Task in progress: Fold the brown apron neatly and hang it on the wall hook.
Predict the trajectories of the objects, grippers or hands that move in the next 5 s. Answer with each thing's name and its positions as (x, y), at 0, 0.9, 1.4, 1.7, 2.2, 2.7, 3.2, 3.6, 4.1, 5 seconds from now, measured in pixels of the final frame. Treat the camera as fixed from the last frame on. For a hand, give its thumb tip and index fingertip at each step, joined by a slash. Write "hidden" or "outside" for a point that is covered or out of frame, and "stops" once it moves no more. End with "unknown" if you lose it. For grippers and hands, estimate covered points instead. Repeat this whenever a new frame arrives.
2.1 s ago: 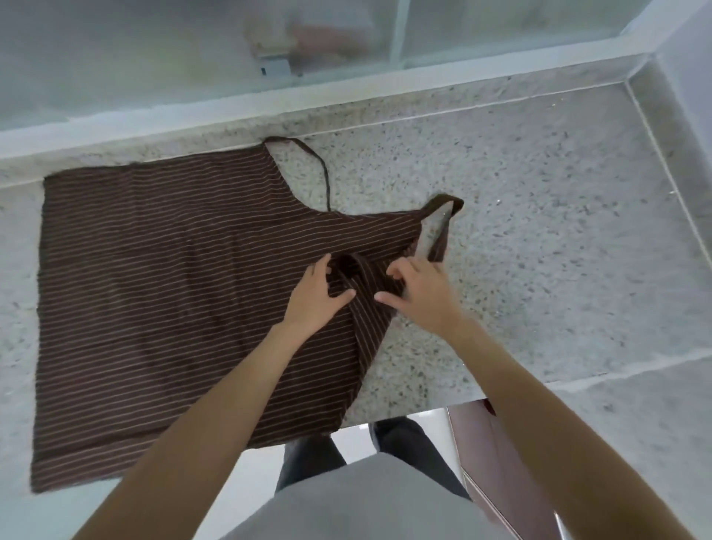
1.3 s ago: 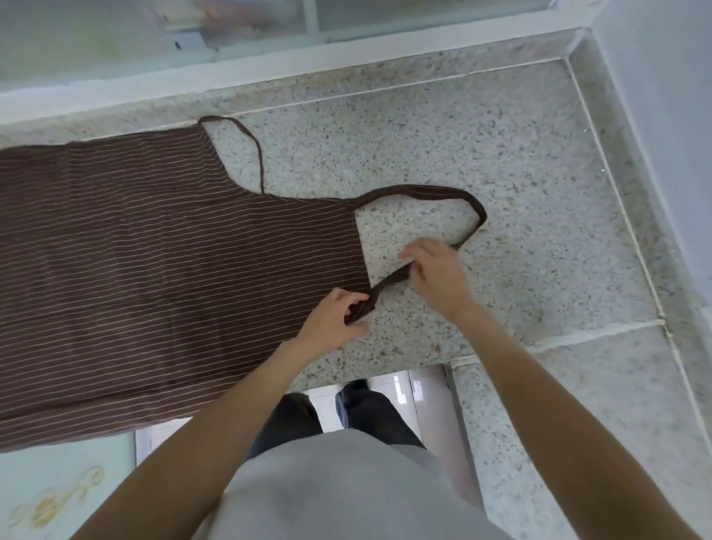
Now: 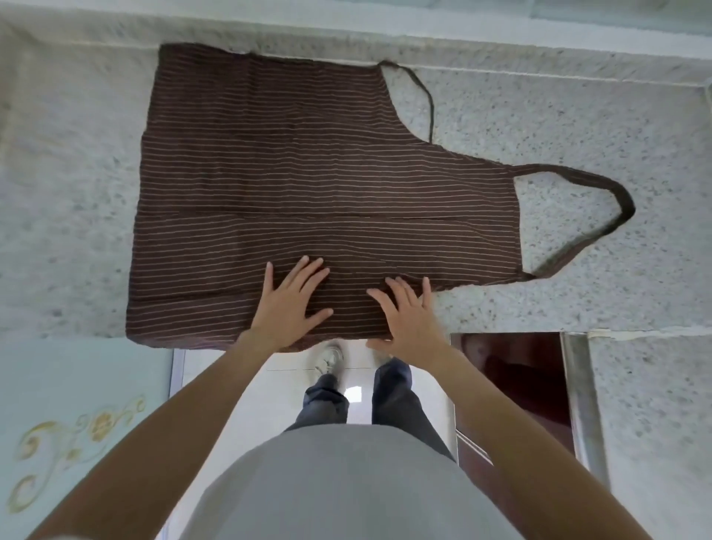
brown striped apron: (300, 203) (299, 200) (302, 202) (306, 207) (319, 219) (324, 226) (316, 186) (309, 205) (317, 217) (305, 199)
left hand: (333, 306)/(325, 269) (342, 356)/(331, 320) (302, 338)/(315, 325) (256, 349)/(272, 338) (191, 392)/(204, 373) (159, 329)/(163, 318) (121, 54)/(124, 55) (172, 64)/(185, 70) (198, 102)/(191, 100) (358, 191)/(353, 145)
right hand: (367, 341)/(376, 296) (379, 270)/(383, 261) (385, 320)/(380, 306) (399, 334)/(393, 319) (424, 347)/(419, 354) (429, 295)/(426, 288) (402, 38)/(407, 44) (377, 61)/(378, 69) (371, 86)/(375, 94) (401, 184)/(406, 190)

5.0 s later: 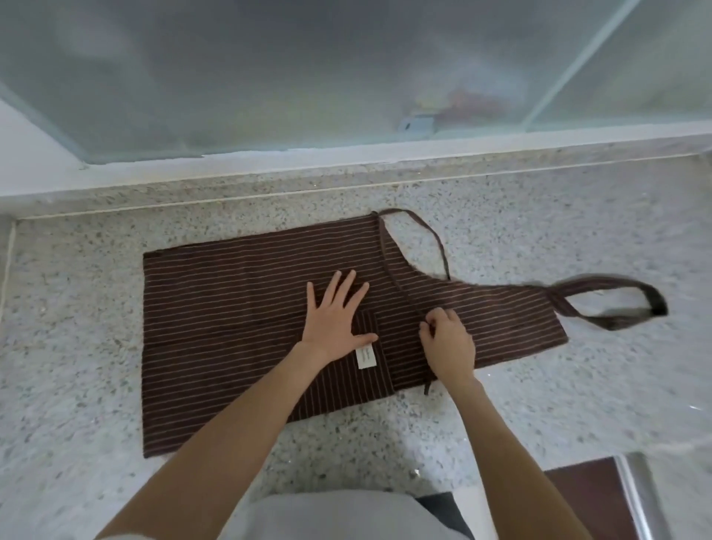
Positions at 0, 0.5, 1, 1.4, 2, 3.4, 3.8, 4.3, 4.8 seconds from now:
brown striped apron: (317, 323) (324, 327) (354, 335) (364, 335) (370, 341) (310, 313) (320, 310) (317, 309) (325, 304)
left hand: (379, 334)/(366, 281) (416, 339)/(410, 301) (476, 392)/(467, 340) (456, 392)/(458, 386) (491, 394)/(485, 385) (196, 296)/(194, 288) (199, 295)/(199, 290) (228, 298)/(234, 277) (374, 323)/(368, 288)
right hand: (423, 320)/(429, 322) (515, 263)/(518, 251) (538, 333)/(539, 331) (570, 340)/(572, 331) (561, 340)/(547, 326) (358, 264)/(353, 256) (345, 259)/(345, 252) (346, 268)/(347, 253) (492, 323)/(513, 307)

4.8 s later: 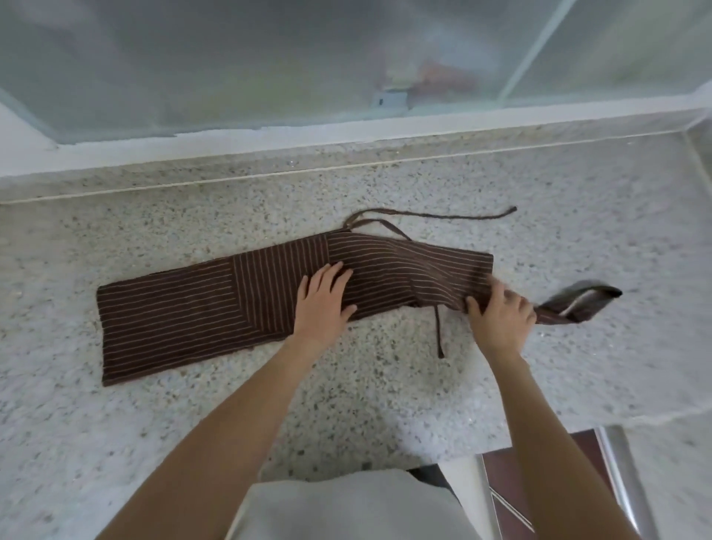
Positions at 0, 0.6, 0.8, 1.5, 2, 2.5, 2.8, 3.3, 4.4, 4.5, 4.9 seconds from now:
brown striped apron: (306, 284) (313, 291) (310, 291) (314, 293) (313, 299) (355, 297) (374, 297) (377, 293) (413, 308) stops
left hand: (355, 302)/(348, 267) (382, 316)/(380, 288) (389, 314)/(378, 282) (148, 342)/(104, 326) (109, 352)/(103, 353) (336, 301)/(336, 298) (373, 340)/(371, 305) (303, 355)/(265, 331) (313, 346)/(335, 323) (321, 347)/(339, 324) (324, 285)/(345, 262)
right hand: (472, 300)/(494, 284) (484, 294)/(485, 271) (486, 293)/(483, 278) (291, 354)/(278, 331) (306, 365)/(288, 342) (395, 327)/(381, 310) (427, 308)/(425, 294) (379, 295)/(387, 262) (497, 311)/(508, 287) (499, 316)/(509, 290) (420, 347)/(421, 321)

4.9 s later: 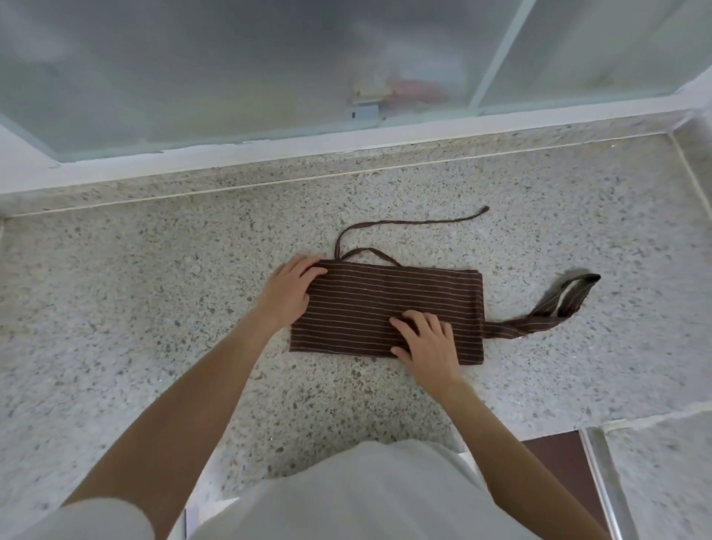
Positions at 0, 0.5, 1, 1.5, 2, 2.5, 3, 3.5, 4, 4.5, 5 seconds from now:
brown striped apron: (389, 312) (371, 294) (377, 293) (375, 284) (374, 282) (375, 260) (364, 307) (350, 312) (351, 295) (369, 310) (367, 310)
left hand: (302, 289)/(323, 267) (312, 369)/(318, 355) (335, 271)/(330, 262) (341, 238)/(338, 235) (346, 340)/(344, 280) (344, 256)/(329, 257) (334, 291)/(325, 279) (359, 333)/(347, 296) (349, 317)/(336, 273) (358, 333)/(356, 302) (361, 325)/(357, 295)
right hand: (395, 349)/(396, 323) (416, 317)/(397, 295) (418, 319)/(418, 316) (419, 308)/(422, 309) (417, 336)/(414, 301) (418, 244)/(423, 252) (409, 310)/(409, 313) (369, 314)/(364, 299) (366, 311)/(365, 277) (378, 329)/(390, 302) (374, 321)/(377, 294)

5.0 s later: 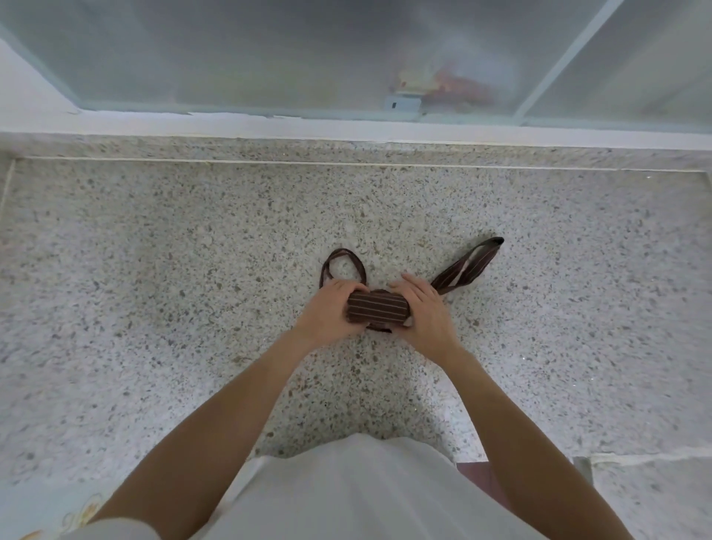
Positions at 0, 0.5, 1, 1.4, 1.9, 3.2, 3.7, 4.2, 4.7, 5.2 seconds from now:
brown striped apron: (377, 308) (461, 252) (450, 293) (468, 277) (403, 338) (389, 295) (358, 259) (375, 256) (379, 256) (389, 261)
left hand: (369, 323)/(369, 292) (347, 309)/(356, 321) (393, 313)/(395, 286) (387, 329)/(389, 321) (353, 287)/(362, 283) (356, 305)/(354, 289) (340, 271)/(339, 265) (364, 267)/(368, 261) (348, 291)/(347, 288) (332, 275)/(331, 270)
right hand: (383, 321)/(389, 294) (452, 274)/(454, 280) (458, 315)/(449, 304) (463, 298)/(466, 302) (410, 371)/(406, 328) (392, 305)/(405, 288) (359, 267)/(387, 241) (375, 249)/(375, 237) (369, 282)/(360, 278) (383, 280)/(370, 268)

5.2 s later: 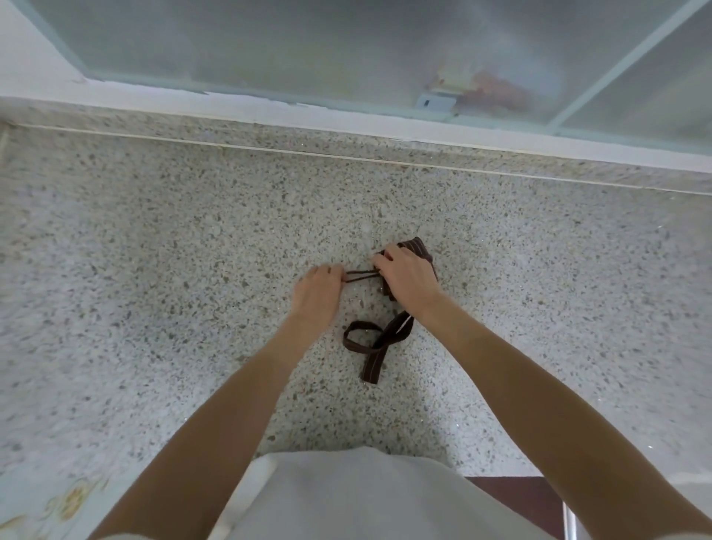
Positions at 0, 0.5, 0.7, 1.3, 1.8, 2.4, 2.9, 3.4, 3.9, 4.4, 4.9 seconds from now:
brown striped apron: (406, 267) (392, 272) (384, 274) (374, 276) (366, 279) (356, 280) (351, 283) (349, 286) (351, 288) (461, 492) outside
left hand: (345, 277)/(344, 271) (354, 262)/(349, 263) (355, 270)/(353, 272) (333, 266)/(341, 265) (340, 284)/(344, 282) (332, 288)/(325, 291) (315, 290)/(307, 291) (305, 297)/(302, 286) (332, 397)/(336, 373) (452, 430)/(468, 437) outside
right hand: (398, 286)/(386, 273) (367, 278)/(362, 271) (361, 274)/(361, 268) (352, 280)/(346, 278) (360, 275)/(350, 272) (344, 282)/(337, 282) (348, 274)/(345, 266) (363, 270)/(374, 257) (378, 388)/(373, 365) (493, 464)/(510, 486) outside

